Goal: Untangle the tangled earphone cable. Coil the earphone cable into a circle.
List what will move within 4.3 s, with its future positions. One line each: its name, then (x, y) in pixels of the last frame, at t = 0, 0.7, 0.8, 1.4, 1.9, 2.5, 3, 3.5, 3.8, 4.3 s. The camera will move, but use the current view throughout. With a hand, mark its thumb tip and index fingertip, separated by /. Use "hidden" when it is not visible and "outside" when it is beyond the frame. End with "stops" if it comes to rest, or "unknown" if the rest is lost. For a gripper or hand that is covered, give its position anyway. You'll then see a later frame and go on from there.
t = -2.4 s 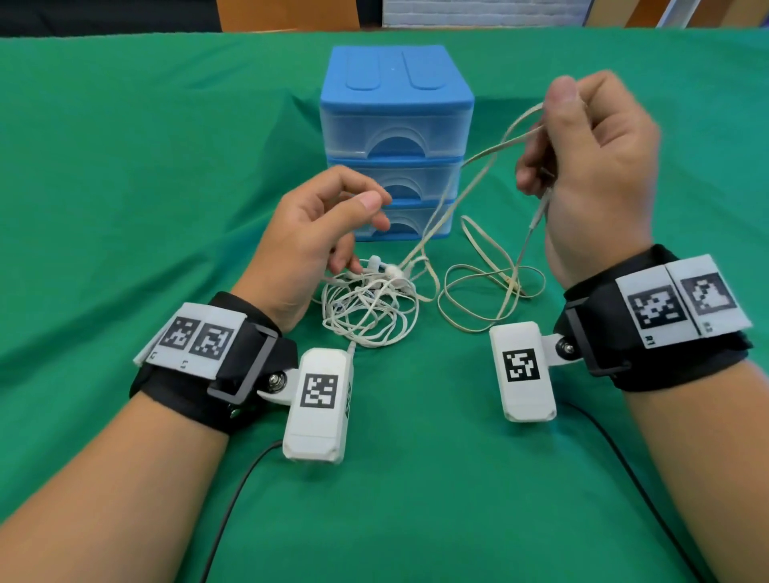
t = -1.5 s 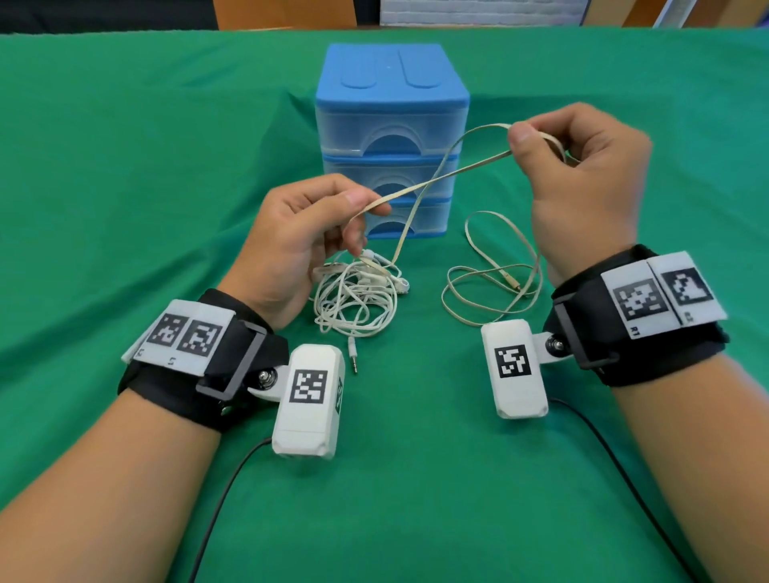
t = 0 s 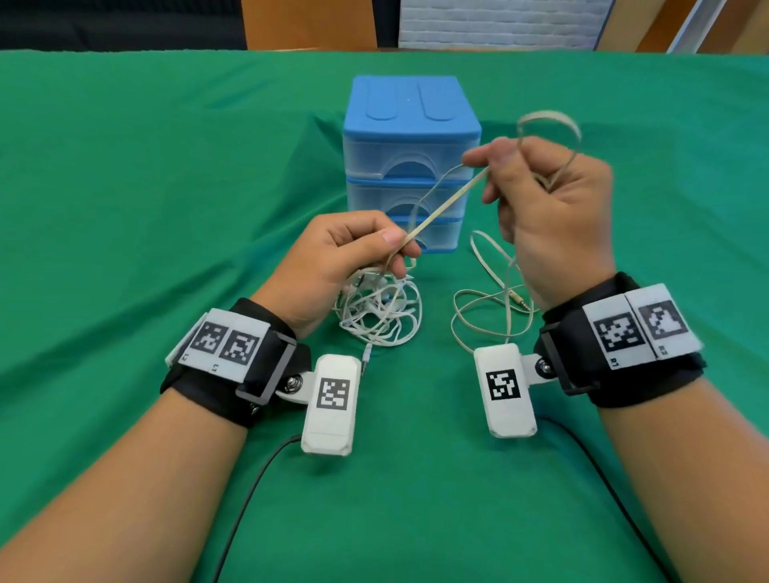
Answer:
beige flat-cable earphones: (493, 228) (513, 235) (506, 239) (470, 254) (481, 248) (468, 244) (474, 245) (478, 249) (487, 260) (509, 255)
white round-cable earphones: (379, 307) (381, 306) (383, 305) (383, 306) (394, 302) (397, 302) (400, 292) (400, 295) (387, 292) (381, 283)
left hand: (398, 238)/(407, 255) (401, 257)/(413, 247) (400, 248)/(411, 246) (406, 247)/(416, 243) (406, 262)/(413, 252) (414, 269)/(407, 246) (402, 251)/(409, 236) (404, 253)/(411, 240) (397, 253)/(406, 248) (381, 240)/(388, 245)
right hand: (502, 138)/(472, 155) (546, 135)/(521, 146) (507, 159)/(488, 163) (430, 233)/(430, 253) (430, 219)/(433, 236) (435, 225)/(438, 239) (443, 209)/(448, 221) (440, 211)/(445, 225) (467, 201)/(469, 215) (515, 199)/(518, 208)

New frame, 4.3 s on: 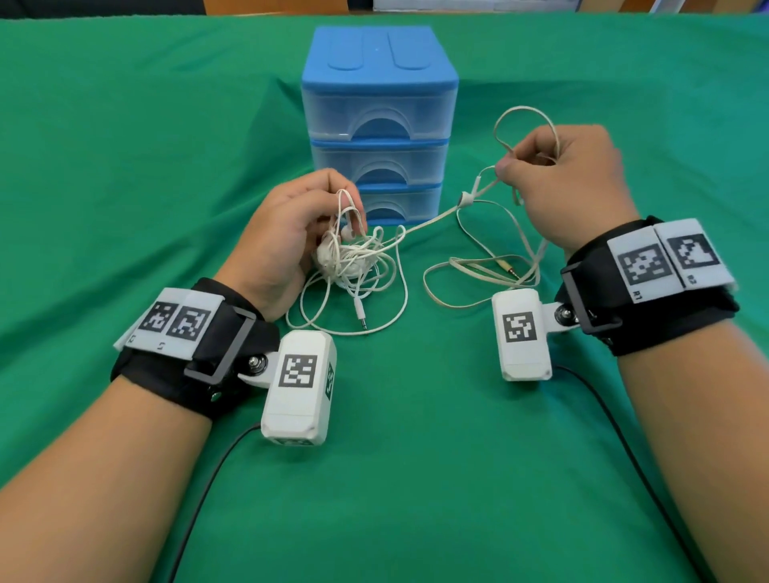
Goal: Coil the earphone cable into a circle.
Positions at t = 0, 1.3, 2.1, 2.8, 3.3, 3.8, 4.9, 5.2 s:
beige flat-cable earphones: (493, 222) (462, 248) (467, 247) (470, 241) (467, 264) (473, 255) stops
white round-cable earphones: (354, 258) (347, 254) (360, 260) (362, 262) (361, 265) (392, 244) (371, 234) (372, 230)
left hand: (351, 209)/(358, 214) (310, 137)/(373, 204) (374, 215)/(380, 224) (378, 214)/(377, 226) (374, 215)/(376, 219) (383, 231)/(388, 212) (368, 212)/(370, 200) (370, 211)/(371, 198)
right hand: (498, 161)/(501, 171) (423, 255)/(415, 251) (438, 220)/(425, 221) (449, 244)/(446, 239) (378, 266)/(391, 244) (404, 202)/(430, 211) (446, 193)/(431, 189) (415, 225)/(405, 227)

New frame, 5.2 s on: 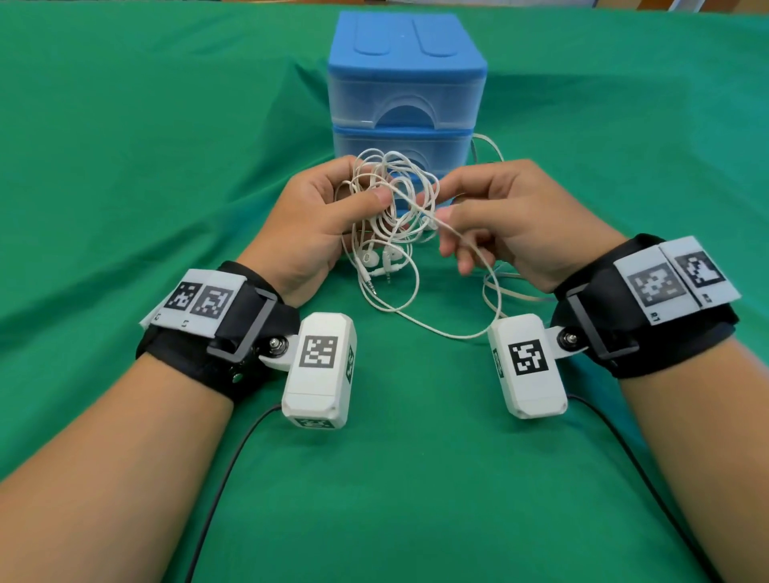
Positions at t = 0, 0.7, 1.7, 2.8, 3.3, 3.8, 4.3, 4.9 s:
white round-cable earphones: (392, 219) (386, 226) (384, 223) (385, 230) (376, 231) (386, 238) stops
left hand: (391, 199)/(392, 186) (391, 202)/(396, 199) (389, 196)/(391, 194) (388, 203)/(387, 201) (390, 208)/(390, 197) (400, 215)/(414, 181) (386, 214)/(402, 208) (378, 207)/(394, 203)
right hand: (436, 215)/(427, 216) (472, 141)/(465, 152) (462, 151)/(472, 160) (466, 172)/(471, 140) (394, 235)/(405, 235) (405, 216)/(414, 225) (475, 148)/(482, 153) (451, 149)/(444, 153)

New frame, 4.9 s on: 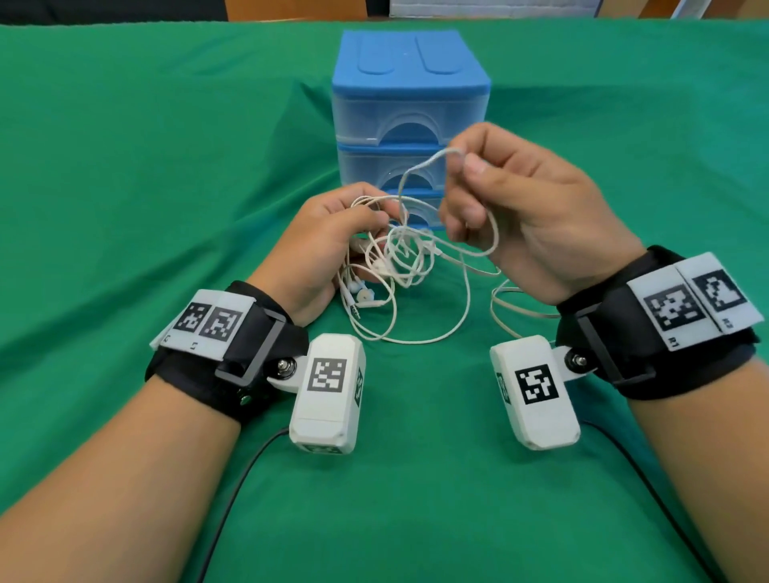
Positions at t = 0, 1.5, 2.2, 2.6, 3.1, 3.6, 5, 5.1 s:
white round-cable earphones: (390, 258) (389, 254) (385, 252) (379, 234) (384, 241) (380, 248) stops
left hand: (384, 223)/(400, 219) (395, 212)/(403, 201) (410, 234)/(404, 222) (390, 210)/(384, 199) (397, 219)/(389, 205) (396, 226)/(396, 209) (399, 223)/(395, 214) (389, 217)/(389, 210)
right hand: (457, 166)/(450, 172) (447, 199)/(450, 200) (457, 200)/(446, 181) (442, 215)/(436, 223) (449, 208)/(436, 206) (429, 222)/(435, 227) (534, 118)/(544, 137) (529, 120)/(544, 140)

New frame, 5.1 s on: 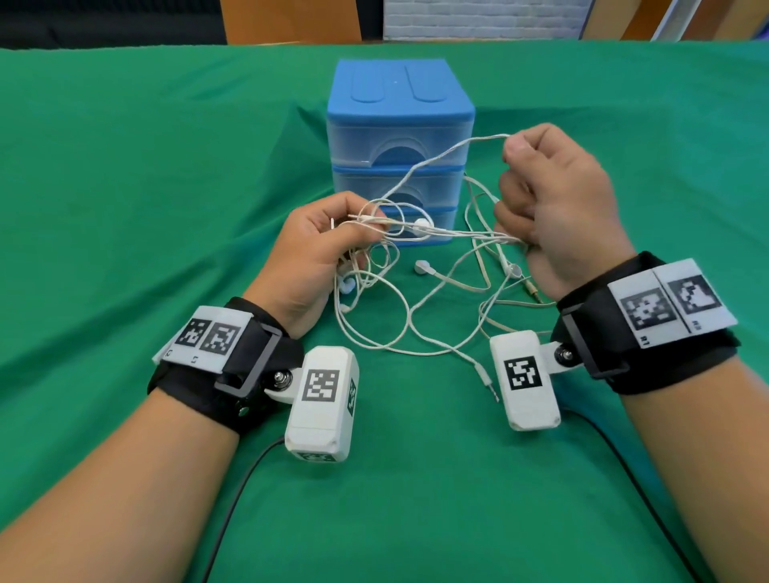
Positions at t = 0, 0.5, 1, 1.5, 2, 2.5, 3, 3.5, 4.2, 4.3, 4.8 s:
white round-cable earphones: (373, 264) (358, 245) (360, 251) (386, 273) (386, 293) (377, 304) (368, 300) (379, 315) (373, 297) (371, 295) (367, 294)
white earphones with twin cord: (466, 231) (473, 209) (465, 223) (461, 245) (446, 241) (428, 238) (433, 239) (428, 243) (427, 225) (427, 231) (431, 218)
left hand: (382, 234)/(381, 228) (340, 205)/(345, 216) (343, 198)/(356, 195) (360, 215)/(392, 203) (386, 216)/(400, 234) (399, 250)/(406, 254) (391, 235)/(401, 248) (420, 264)/(420, 259) (384, 221)/(389, 224) (378, 218)/(383, 225) (354, 218)/(354, 229)
right hand: (510, 144)/(525, 163) (531, 128)/(530, 148) (525, 142)/(524, 163) (500, 153)/(501, 173) (470, 168)/(467, 187) (448, 193)/(443, 186) (456, 187)/(456, 177) (455, 174)/(447, 163) (461, 199)/(455, 192) (462, 199)/(456, 195) (490, 180)/(489, 175)

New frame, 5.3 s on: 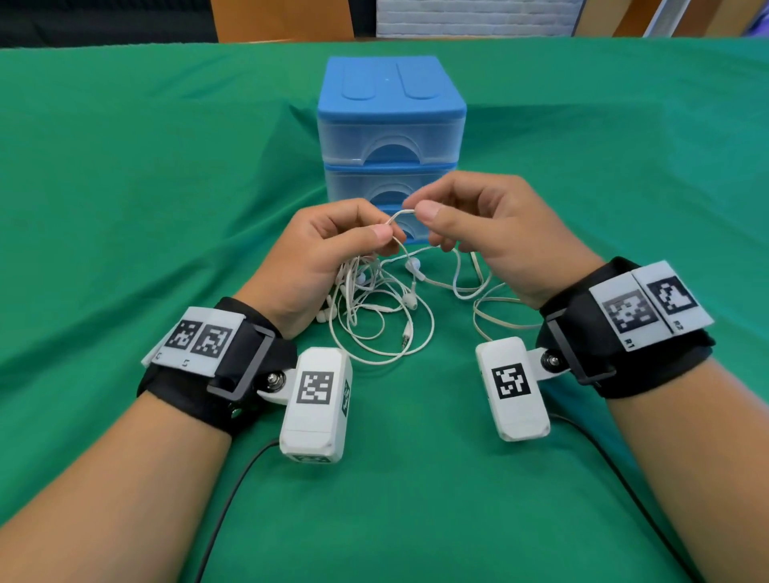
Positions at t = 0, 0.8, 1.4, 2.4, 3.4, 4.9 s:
white earphones with twin cord: (415, 240) (416, 224) (438, 207) (445, 219) (427, 238) (475, 245)
left hand: (388, 234)/(395, 241) (377, 207)/(384, 211) (374, 211)/(380, 227) (378, 214)/(380, 231) (384, 215)/(389, 222) (339, 183)/(353, 185)
right hand: (423, 208)/(417, 215) (516, 150)/(514, 102) (516, 120)/(505, 146) (476, 140)/(464, 157) (415, 212)/(405, 211) (494, 172)/(483, 176)

